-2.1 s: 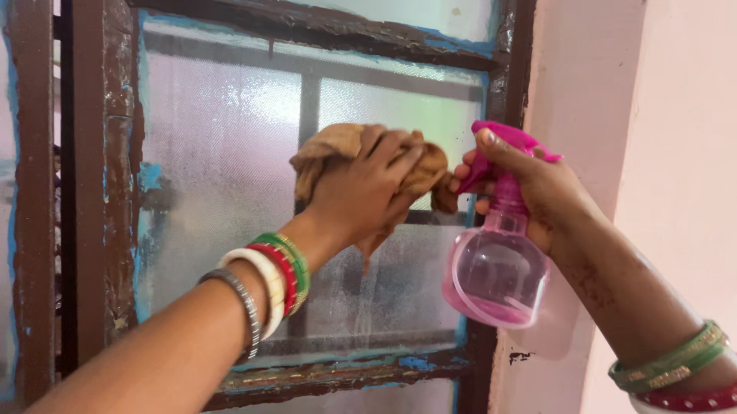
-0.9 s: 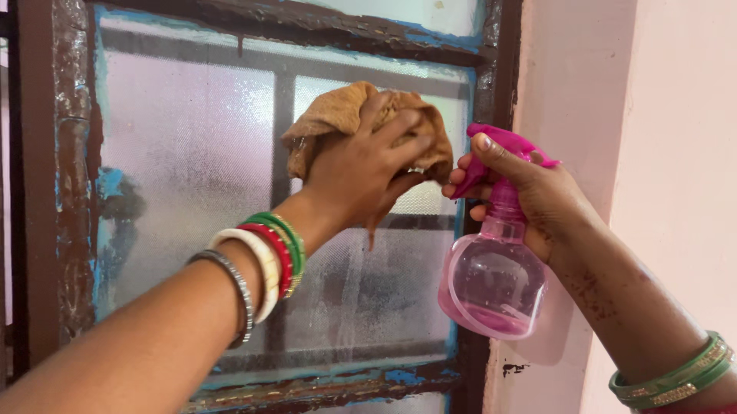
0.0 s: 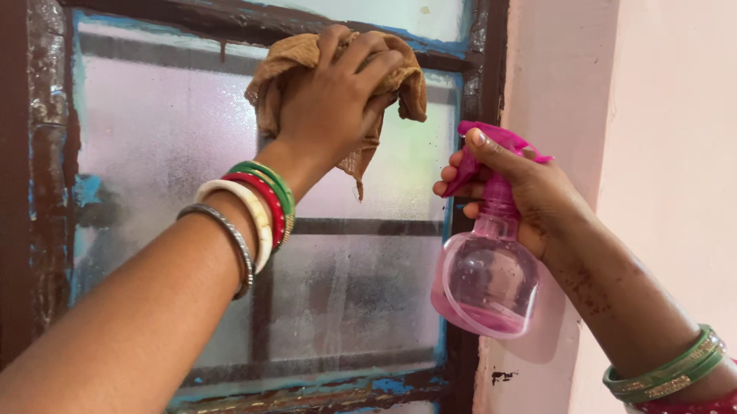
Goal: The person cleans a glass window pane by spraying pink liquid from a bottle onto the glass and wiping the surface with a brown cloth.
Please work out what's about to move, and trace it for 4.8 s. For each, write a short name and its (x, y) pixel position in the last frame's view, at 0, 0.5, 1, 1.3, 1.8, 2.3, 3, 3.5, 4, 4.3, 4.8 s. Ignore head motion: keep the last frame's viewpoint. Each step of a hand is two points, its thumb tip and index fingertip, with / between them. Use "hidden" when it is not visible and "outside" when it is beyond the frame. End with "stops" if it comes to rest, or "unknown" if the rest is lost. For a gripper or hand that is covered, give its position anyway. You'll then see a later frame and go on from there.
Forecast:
brown cloth: (334, 90) (352, 144) (280, 156) (256, 152) (198, 106) (155, 116) (227, 154) (146, 83) (133, 128) (159, 148) (105, 108)
pink spray bottle: (492, 238) (480, 228) (447, 227) (394, 194) (375, 226) (359, 225) (366, 222) (373, 244) (350, 259) (316, 242) (279, 232)
left hand: (384, 101)/(396, 63) (408, 158)/(411, 124) (328, 172)/(335, 129) (317, 166)/(313, 119) (282, 119)/(257, 50) (220, 120)/(225, 60) (287, 154)/(288, 112) (232, 84)/(213, 28) (202, 140)/(215, 96) (225, 150)/(223, 101) (179, 103)/(163, 54)
right hand: (477, 132)/(461, 157) (464, 121)/(450, 131) (416, 116)/(411, 144) (360, 74)/(359, 107) (340, 115)/(341, 134) (317, 118)/(319, 121) (335, 110)/(333, 140) (336, 136)/(333, 153) (305, 152)/(303, 150) (268, 128)/(272, 152) (234, 116)/(237, 143)

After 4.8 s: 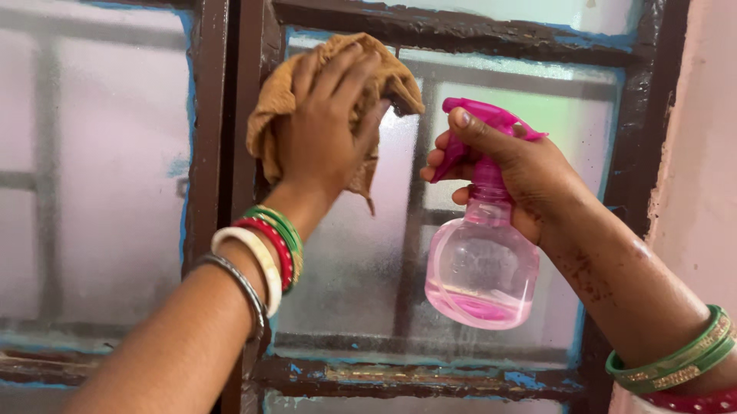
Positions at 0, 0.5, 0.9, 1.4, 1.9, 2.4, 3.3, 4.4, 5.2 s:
brown cloth: (329, 108) (332, 135) (347, 169) (372, 148) (348, 101) (346, 144) (327, 107) (398, 107) (450, 128)
pink spray bottle: (486, 222) (490, 250) (500, 247) (513, 228) (516, 243) (507, 231) (501, 207) (547, 229) (596, 250)
left hand: (388, 104)/(378, 61) (389, 134)/(385, 87) (402, 178)/(410, 130) (424, 147)/(425, 104) (408, 97)/(397, 53) (403, 159)/(407, 107) (380, 92)/(366, 39) (453, 121)/(458, 60) (503, 146)/(512, 87)
right hand: (460, 116)/(447, 140) (461, 149)/(452, 158) (474, 147)/(462, 152) (493, 121)/(477, 122) (490, 144)/(476, 156) (481, 127)/(465, 132) (467, 98)/(458, 121) (522, 128)/(508, 136) (580, 147)/(558, 157)

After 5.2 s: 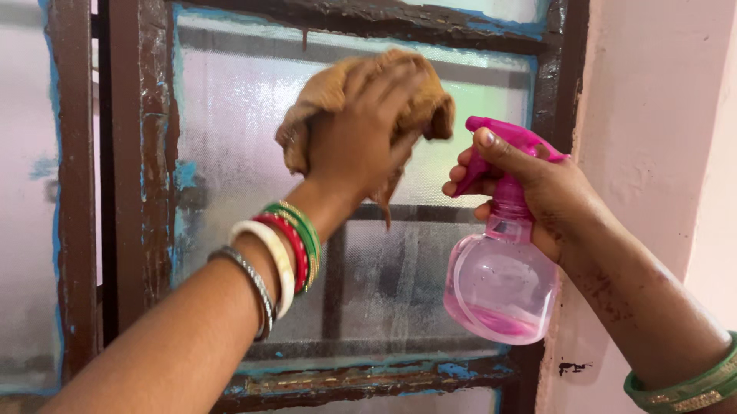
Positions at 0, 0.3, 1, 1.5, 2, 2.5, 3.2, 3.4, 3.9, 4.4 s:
brown cloth: (364, 117) (364, 163) (382, 115) (389, 124) (370, 108) (371, 117) (375, 119) (397, 96) (426, 91) (395, 71)
pink spray bottle: (506, 238) (530, 252) (549, 244) (539, 213) (504, 198) (519, 212) (522, 205) (528, 201) (540, 186) (543, 186)
left hand: (419, 135)/(422, 74) (406, 192)/(432, 141) (433, 132)/(444, 77) (439, 134)/(446, 80) (421, 121)/(424, 67) (436, 119)/(427, 69) (431, 137)/(434, 82) (455, 105)/(454, 50) (486, 103)/(488, 49) (466, 94)/(462, 25)
right hand: (485, 134)/(470, 145) (507, 149)/(488, 156) (543, 139)/(509, 165) (540, 102)/(497, 108) (490, 95)/(453, 114) (519, 93)/(461, 108) (526, 95)/(488, 103) (527, 96)/(499, 97) (552, 79)/(527, 76) (560, 75)/(532, 100)

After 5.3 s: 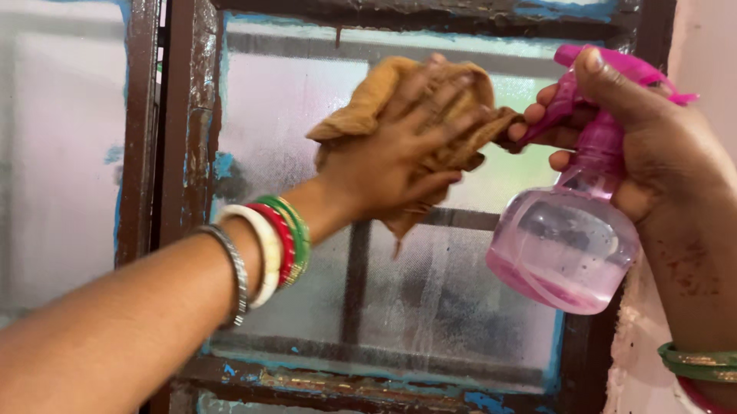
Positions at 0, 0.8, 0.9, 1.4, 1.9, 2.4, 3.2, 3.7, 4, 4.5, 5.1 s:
brown cloth: (410, 138) (346, 59) (347, 63) (378, 87) (371, 62) (371, 109) (349, 74) (368, 100) (422, 104) (412, 56) (453, 79)
pink spray bottle: (578, 191) (570, 200) (569, 200) (564, 206) (570, 201) (567, 200) (567, 212) (571, 203) (579, 198) (579, 189) (576, 192)
left hand: (466, 172)/(482, 104) (411, 105)/(417, 35) (418, 79)/(411, 13) (430, 127)/(456, 70) (427, 113)/(450, 45) (415, 143)/(445, 87) (408, 82)/(407, 14) (424, 115)/(432, 55) (485, 136)/(481, 56) (476, 67)/outside (508, 99)/(524, 30)
right hand: (592, 55)/(565, 61) (566, 68)/(540, 94) (565, 69)/(540, 88) (558, 76)/(535, 80) (563, 68)/(538, 96) (561, 71)/(538, 91) (549, 75)/(517, 115) (566, 62)/(534, 89) (579, 60)/(548, 78) (599, 46)/(575, 68) (597, 49)/(567, 72)

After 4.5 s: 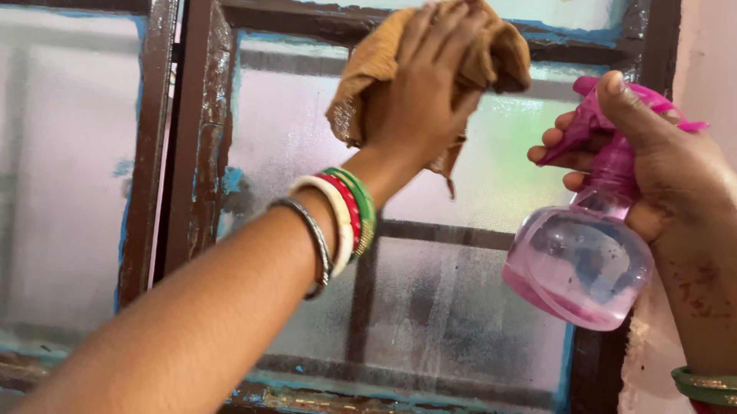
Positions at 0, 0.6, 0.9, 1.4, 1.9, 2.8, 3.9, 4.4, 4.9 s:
brown cloth: (424, 78) (464, 101) (443, 152) (442, 161) (454, 143) (470, 118) (488, 114) (507, 161) (503, 137)
pink spray bottle: (592, 212) (589, 215) (586, 218) (593, 219) (624, 304) (674, 236) (679, 237) (677, 240) (671, 248)
left hand: (487, 89)/(490, 17) (518, 121)/(535, 56) (490, 187)/(517, 118) (498, 187)/(512, 122) (513, 163)/(521, 95) (521, 133)/(534, 65) (530, 144)/(570, 93) (566, 197)/(593, 132) (562, 188)/(587, 118)
right hand: (611, 74)/(586, 94) (610, 77)/(578, 97) (593, 84)/(565, 95) (618, 79)/(582, 96) (650, 156)/(604, 182) (711, 82)/(656, 107) (711, 87)/(664, 107) (705, 86)/(659, 109) (678, 101)/(637, 134)

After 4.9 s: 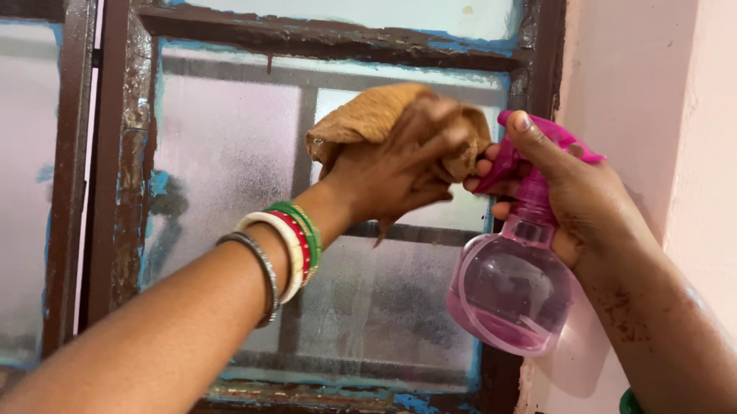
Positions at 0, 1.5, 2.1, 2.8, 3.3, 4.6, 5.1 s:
brown cloth: (398, 143) (374, 116) (344, 88) (399, 109) (388, 101) (293, 74) (294, 58)
pink spray bottle: (521, 239) (517, 226) (523, 210) (535, 181) (531, 188) (512, 202) (508, 200)
left hand: (452, 187)/(465, 126) (434, 143)/(429, 78) (406, 91)/(381, 27) (446, 107)/(420, 53) (443, 101)/(423, 44) (338, 60)/(314, 23) (354, 56)/(342, 6)
right hand: (516, 114)/(497, 141) (531, 103)/(511, 129) (523, 79)/(502, 93) (533, 42)/(502, 66) (519, 56)/(493, 72) (487, 81)/(471, 95) (478, 82)/(464, 113)

